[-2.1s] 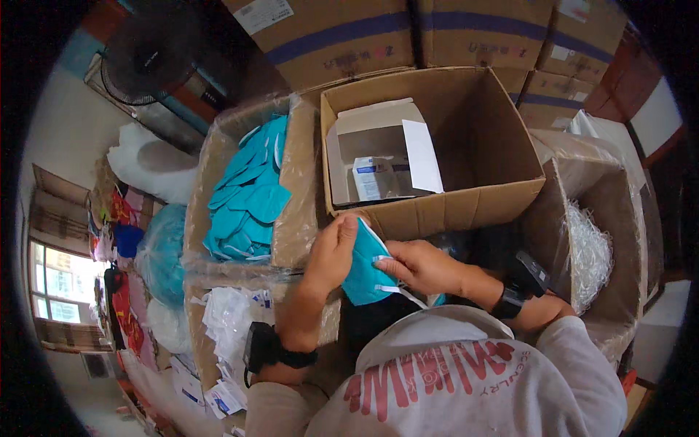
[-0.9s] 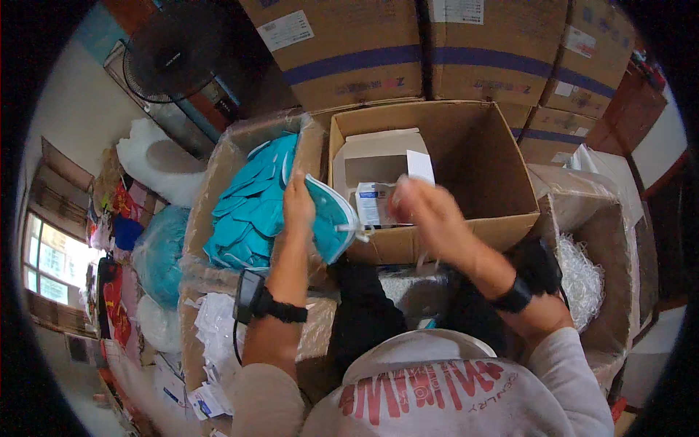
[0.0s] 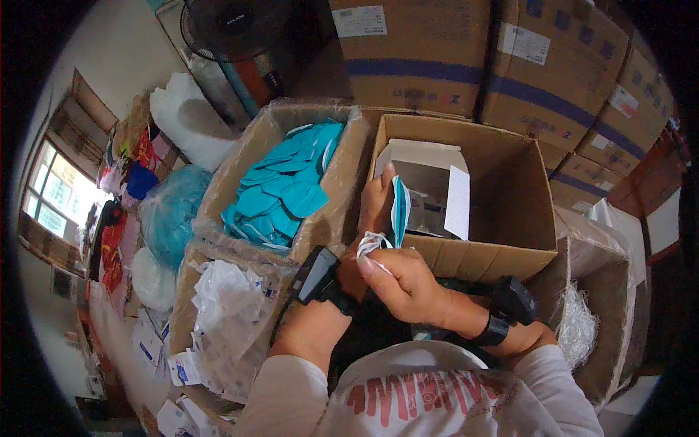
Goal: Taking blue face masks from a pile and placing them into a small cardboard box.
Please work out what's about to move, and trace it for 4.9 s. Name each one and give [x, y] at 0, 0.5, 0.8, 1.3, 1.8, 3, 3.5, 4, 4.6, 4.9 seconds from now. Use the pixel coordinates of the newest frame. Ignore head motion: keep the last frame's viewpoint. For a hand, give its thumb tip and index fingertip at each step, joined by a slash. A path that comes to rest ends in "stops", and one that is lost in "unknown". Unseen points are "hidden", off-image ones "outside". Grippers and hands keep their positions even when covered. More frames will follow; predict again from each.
stack of teal face masks: [399, 211] [286, 220] [267, 211] [267, 211] hidden hidden hidden hidden hidden hidden
white plastic mask packets: [426, 213] [426, 213] [426, 213] [419, 218] [434, 234] [444, 191] [425, 270] [404, 342] [394, 294] [399, 296]
bunch of white elastic straps: [370, 247] [591, 282] hidden hidden hidden hidden hidden hidden hidden hidden
left hand: [387, 167]/[386, 179] [248, 203]/[265, 211] [223, 175]/[217, 180] [404, 202]/[386, 200] [423, 227]/[411, 222] [432, 192]/[422, 176] [432, 250]/[427, 243] [420, 303]/[421, 310] [386, 239]/[387, 239] [377, 245]/[379, 242]
right hand: [368, 268]/[374, 277] [606, 250]/[603, 256] [575, 278]/[579, 272] [451, 216]/[467, 188] [466, 221]/[469, 197] [478, 195]/[491, 163] [450, 258]/[453, 247] [428, 332]/[434, 326] [431, 294]/[440, 277] [423, 276]/[427, 273]

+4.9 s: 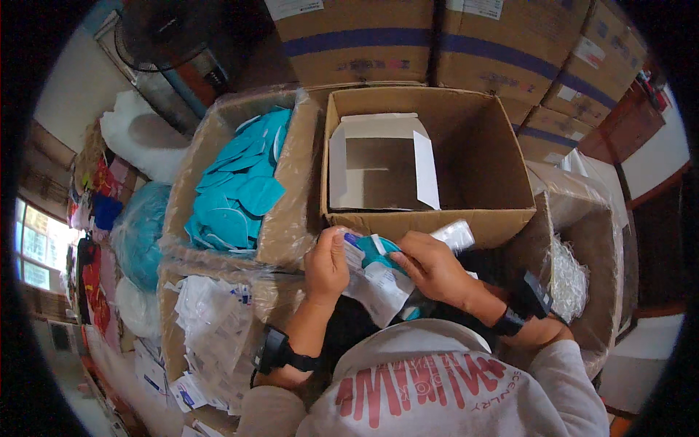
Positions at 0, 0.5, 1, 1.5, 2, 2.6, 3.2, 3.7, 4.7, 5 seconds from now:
white plastic mask packets: [374, 284] [363, 276] [361, 297] [319, 283] [233, 321] hidden hidden hidden hidden hidden
teal face mask: [377, 253] [432, 302] [412, 307] [354, 156] [438, 160] [365, 228] [359, 246] [370, 250] [383, 275] [373, 264]
teal face mask: hidden hidden [370, 271] [408, 231] [480, 212] [432, 280] [433, 220] [381, 247] [388, 275] [379, 263]
bunch of white elastic straps: hidden hidden hidden hidden hidden hidden hidden [407, 232] [399, 266] [396, 277]
left hand: [340, 234]/[343, 229] [329, 253]/[338, 241] [352, 266]/[358, 255] [261, 250]/[263, 242] [268, 338]/[268, 336] [316, 264]/[332, 242] [347, 246]/[341, 232] [362, 248]/[365, 236] [376, 245]/[373, 243] [356, 214]/[355, 217]
right hand: [395, 260]/[400, 256] [400, 252]/[402, 248] [382, 268]/[386, 254] [405, 177]/[394, 176] [476, 175]/[467, 172] [411, 228]/[397, 229] [462, 214]/[445, 214] [404, 255]/[394, 250] [398, 260]/[396, 243] [396, 275]/[389, 271]

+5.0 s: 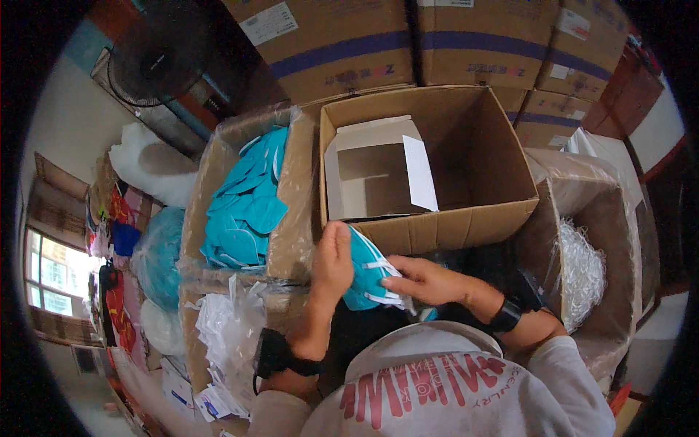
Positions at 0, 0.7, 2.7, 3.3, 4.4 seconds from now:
teal face mask: [365, 273] [318, 265] [343, 355] [374, 354] [340, 277]
teal face mask: [370, 271] [323, 263] [348, 355] hidden [365, 264]
bunch of white elastic straps: [388, 284] [375, 258] [380, 296] [402, 341] [396, 294]
left hand: [343, 227]/[346, 229] [302, 212]/[304, 228] [381, 336]/[379, 326] [409, 354]/[408, 357] [309, 201]/[323, 218]
right hand: [386, 282]/[382, 278] [425, 235]/[422, 250] [384, 268]/[391, 267] [420, 351]/[426, 351] [470, 209]/[466, 222]

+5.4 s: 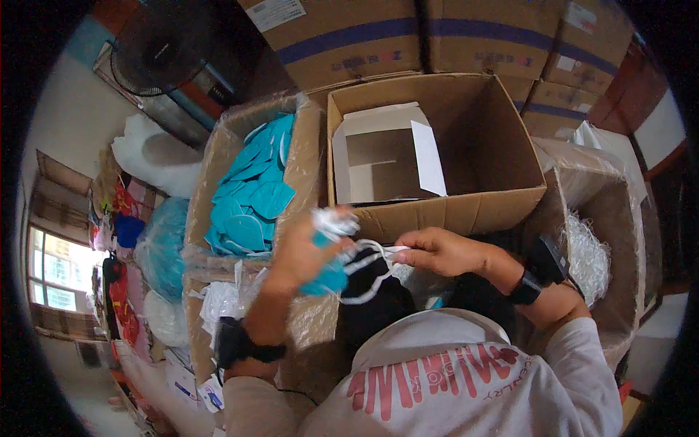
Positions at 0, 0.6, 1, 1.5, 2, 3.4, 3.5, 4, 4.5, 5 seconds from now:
teal face mask: [324, 271] [382, 286] [389, 320] [327, 292] [349, 285] [340, 208] [301, 212] [340, 211] [331, 198] [268, 204]
teal face mask: [329, 273] [386, 289] [359, 290] [333, 290] [356, 283] [345, 205] [305, 208] [347, 206] [335, 195] [273, 200]
bunch of white elastic straps: [366, 262] [381, 267] [427, 314] [343, 269] [382, 259] [385, 240] [337, 271] [379, 252] hidden hidden
left hand: [351, 243]/[345, 216] [387, 265]/[379, 262] [428, 328]/[419, 319] [311, 254]/[310, 245] [367, 246]/[362, 233] [298, 177]/[317, 193] [261, 183]/[290, 191] [283, 178]/[299, 180] [284, 190]/[304, 194] [225, 195]/[247, 197]
right hand: [399, 259]/[402, 264] [391, 270]/[389, 262] [441, 333]/[450, 327] [493, 260]/[489, 269] [401, 247]/[393, 232] [327, 317]/[329, 319] [335, 286]/[327, 277] [366, 244]/[369, 240] [299, 379]/[302, 364] [593, 183]/[585, 189]

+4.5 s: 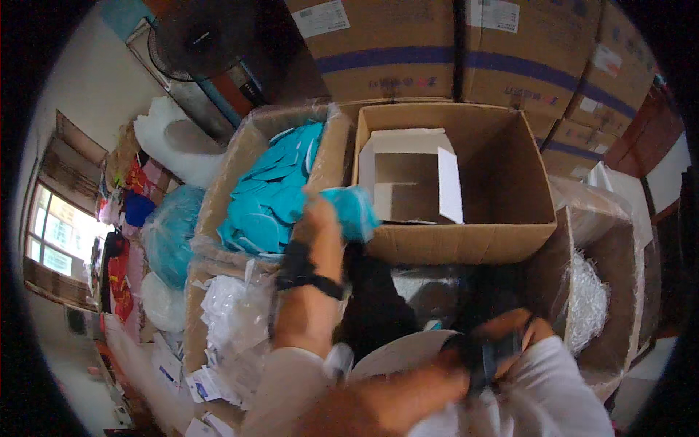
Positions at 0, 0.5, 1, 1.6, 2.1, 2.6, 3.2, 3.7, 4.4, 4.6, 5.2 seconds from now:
open white cardboard box: [410, 178] [410, 178] [410, 178] [425, 142] [115, 317] hidden hidden hidden hidden hidden hidden
teal face mask: [352, 212] [288, 209] hidden hidden hidden hidden hidden hidden hidden hidden hidden
teal face mask: [356, 210] [293, 206] hidden hidden hidden hidden hidden hidden hidden hidden hidden
white mask box with logo: hidden hidden hidden hidden [404, 207] [404, 207] [411, 216] [414, 197] [413, 194] [412, 191] [408, 173]
left hand: [309, 198]/[326, 205] [247, 193]/[267, 199] [359, 191]/[345, 172] [387, 194]/[357, 174] [146, 371]/[149, 364] [217, 257]/[225, 251] [381, 223]/[373, 233] [382, 213]/[377, 214] [395, 229]/[388, 209] [395, 229]/[390, 205] [382, 154]/[378, 146]
right hand: [313, 379]/[315, 365] [600, 224]/[592, 228] [490, 209]/[501, 202] [495, 163]/[495, 156] [385, 187]/[376, 160] [477, 195]/[476, 197] [445, 227]/[449, 232] [445, 221]/[446, 210] [435, 227]/[430, 208] [434, 222]/[430, 211] [443, 182]/[445, 173]

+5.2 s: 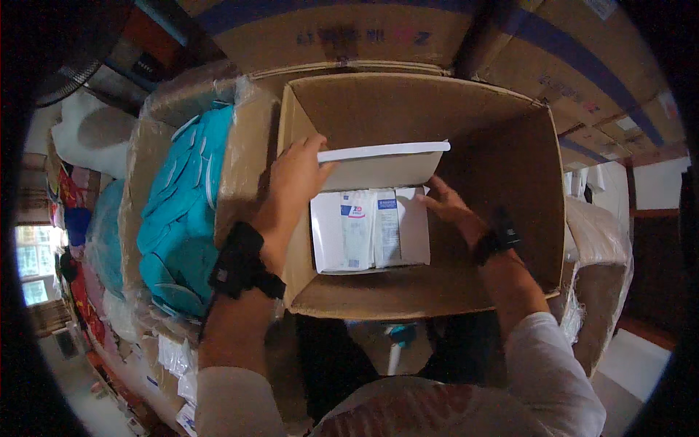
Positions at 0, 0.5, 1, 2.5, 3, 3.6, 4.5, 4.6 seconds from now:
white mask box with logo: [371, 219] [371, 204] [374, 215] stops
white plastic mask packets: [369, 229] [369, 229] [369, 229] [373, 239] [370, 247] [422, 400] outside outside
left hand: [327, 164]/[321, 146] [329, 191]/[306, 178] [337, 184]/[322, 177] [350, 244]/[327, 230] [355, 243]/[341, 235] [403, 315]/[401, 290] [356, 361]/[360, 362] [314, 335]/[321, 334]
right hand: [422, 196]/[425, 174] [423, 185]/[422, 198] [408, 192]/[422, 192] [405, 226]/[418, 224] [404, 231]/[412, 227] [460, 333]/[460, 293] [381, 426]/[386, 418] outside

